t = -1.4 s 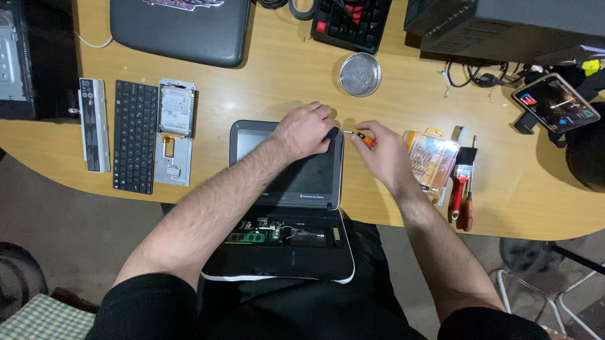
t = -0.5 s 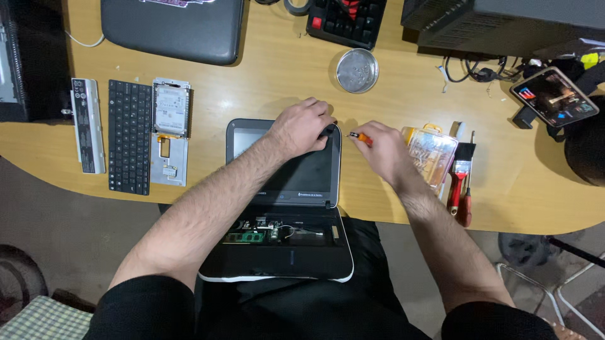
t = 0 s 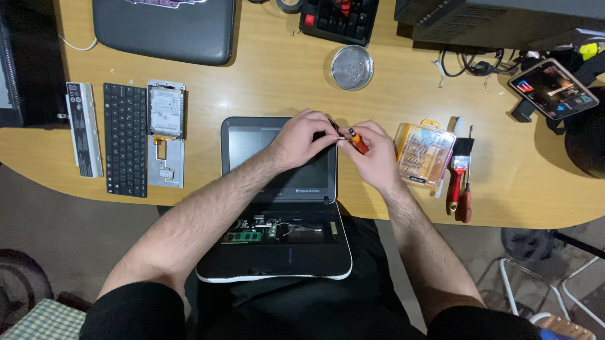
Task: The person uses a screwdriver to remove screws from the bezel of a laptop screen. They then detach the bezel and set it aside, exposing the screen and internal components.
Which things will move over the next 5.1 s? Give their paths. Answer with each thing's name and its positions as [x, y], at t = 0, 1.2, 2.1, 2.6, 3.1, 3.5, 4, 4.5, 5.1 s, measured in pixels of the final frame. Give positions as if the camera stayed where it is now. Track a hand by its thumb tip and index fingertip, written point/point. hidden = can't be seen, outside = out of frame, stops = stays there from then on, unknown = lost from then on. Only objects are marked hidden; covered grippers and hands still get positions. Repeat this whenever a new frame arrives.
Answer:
orange-red precision screwdriver: [357, 141] [369, 138] [365, 129] [340, 142] [361, 133] [368, 132] [366, 134] [350, 139] [349, 131]
left hand: [339, 139]/[336, 139] [331, 137]/[334, 145] [313, 129]/[313, 116] stops
right hand: [341, 143]/[342, 129] [357, 137]/[376, 130] [352, 128]/[367, 121] [329, 139]/[340, 137] [346, 130]/[357, 128] [357, 129]/[364, 129] [351, 132]/[363, 127] [337, 137]/[347, 132] [332, 133]/[343, 127]

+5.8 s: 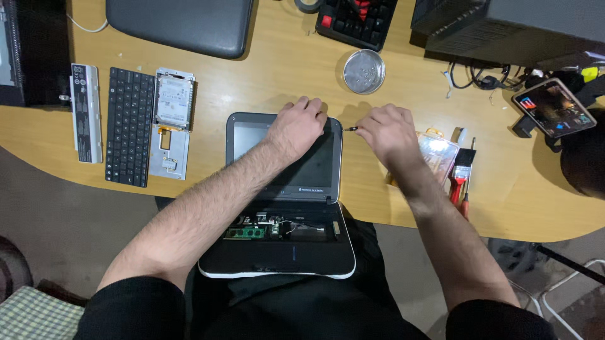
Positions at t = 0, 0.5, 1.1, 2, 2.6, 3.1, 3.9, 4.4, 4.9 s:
orange-red precision screwdriver: [356, 128] [353, 129] [356, 142] [350, 147] [352, 126] [361, 124] [306, 96] [307, 97] [290, 108]
left hand: [321, 132]/[319, 119] [328, 122]/[327, 124] [332, 131]/[337, 118] [335, 125]/[339, 122] [333, 120]/[334, 121] [293, 134]/[290, 108] [259, 132]/[246, 117] stops
right hand: [356, 130]/[360, 127] [353, 132]/[353, 130] [355, 147]/[356, 143] [353, 150]/[353, 149] [353, 131]/[355, 126] [351, 123]/[351, 122] [294, 102]/[301, 88] [295, 104]/[301, 91] [283, 119]/[282, 107]

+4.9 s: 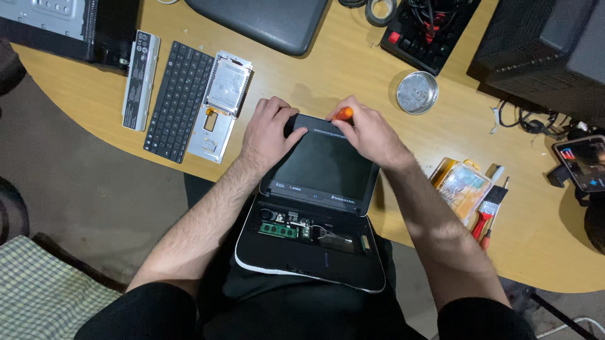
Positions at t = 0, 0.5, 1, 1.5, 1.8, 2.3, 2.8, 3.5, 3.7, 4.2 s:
orange-red precision screwdriver: [343, 114] [342, 88] [342, 85] [351, 91] [340, 89] [350, 95] [325, 96] [322, 93] [326, 92] [321, 95]
left hand: [304, 128]/[295, 113] [318, 135]/[313, 121] [321, 140]/[320, 119] [322, 129]/[324, 127] [304, 131]/[303, 110] [282, 126]/[279, 111] [273, 121]/[277, 113] stops
right hand: [333, 123]/[336, 111] [335, 102]/[340, 70] [340, 97]/[338, 70] [347, 96]/[356, 73] [334, 98]/[340, 67] [340, 99]/[345, 88] [312, 102]/[318, 93] [311, 99]/[319, 90] [313, 98]/[321, 90] [308, 104]/[318, 93]

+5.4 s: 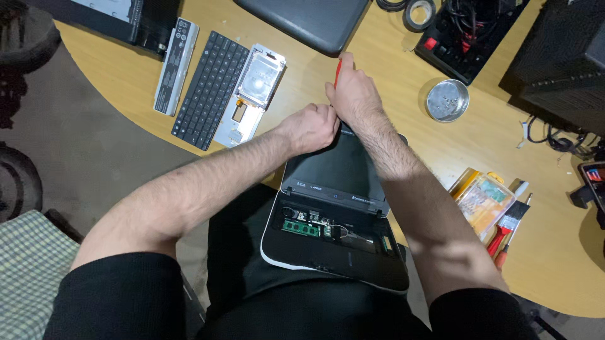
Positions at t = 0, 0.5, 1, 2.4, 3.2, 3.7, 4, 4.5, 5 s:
orange-red precision screwdriver: [337, 80] [362, 81] [424, 101] [387, 129] [415, 115] [429, 117] [401, 105] [383, 94] [379, 90]
left hand: [327, 124]/[327, 118] [338, 120]/[337, 115] [339, 117]/[342, 117] [330, 127]/[331, 108] [365, 125]/[369, 126] [367, 134]/[368, 135] [359, 131]/[367, 120] [355, 134]/[364, 110] [356, 134]/[361, 107]
right hand: [330, 85]/[342, 62] [356, 80]/[367, 67] [427, 91]/[425, 85] [376, 144]/[382, 128] [412, 115]/[401, 110] [419, 120]/[417, 116] [393, 106]/[396, 101] [368, 102]/[390, 79] [365, 100]/[383, 78]

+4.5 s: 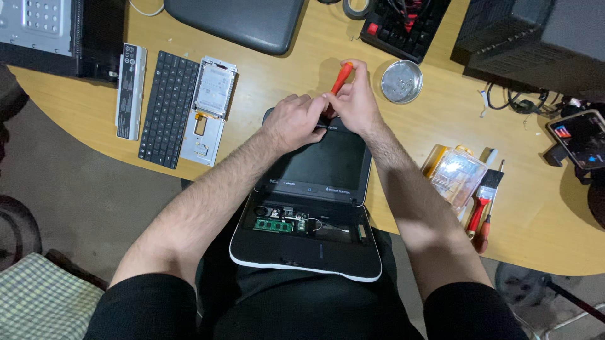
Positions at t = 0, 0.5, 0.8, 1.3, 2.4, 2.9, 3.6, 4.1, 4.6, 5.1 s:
orange-red precision screwdriver: [338, 85] [333, 82] [333, 80] [323, 80] [307, 79] [315, 80] [322, 79] [354, 88] [413, 130] [407, 146]
left hand: [320, 129]/[322, 103] [321, 128]/[318, 102] [321, 130]/[314, 100] [304, 127]/[303, 102] [312, 124]/[301, 117] [314, 131]/[311, 113] [310, 131]/[305, 107] [289, 125]/[301, 113] [329, 125]/[329, 120] [351, 126]/[352, 122]
right hand: [326, 95]/[342, 69] [322, 94]/[335, 69] [320, 95]/[331, 71] [310, 94]/[324, 70] [306, 99]/[297, 58] [311, 97]/[305, 58] [312, 95]/[320, 55] [340, 94]/[359, 67] [404, 128]/[437, 115] [397, 144]/[428, 131]

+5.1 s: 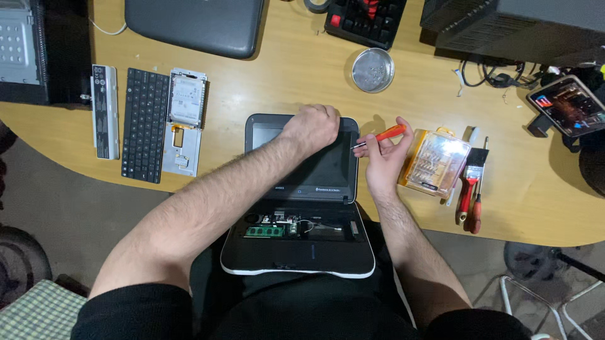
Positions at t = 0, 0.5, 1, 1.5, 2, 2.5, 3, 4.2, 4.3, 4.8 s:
orange-red precision screwdriver: [383, 136] [384, 136] [390, 126] [377, 125] [374, 129] [370, 128] [367, 126] [362, 119] [363, 121] [364, 129]
left hand: [327, 122]/[327, 117] [350, 123]/[350, 124] [334, 127]/[337, 120] [329, 135]/[325, 119] [329, 136]/[326, 120] [329, 135]/[324, 120] [328, 135]/[324, 120] [330, 133]/[328, 122] [331, 127]/[332, 121] [339, 124]/[345, 123]
right hand: [372, 134]/[401, 119] [375, 134]/[402, 120] [379, 125]/[410, 115] [366, 124]/[392, 115] [360, 134]/[373, 125] [359, 130]/[354, 124] [358, 128]/[355, 124] [353, 122]/[355, 123] [354, 125]/[355, 124] [358, 132]/[359, 130]

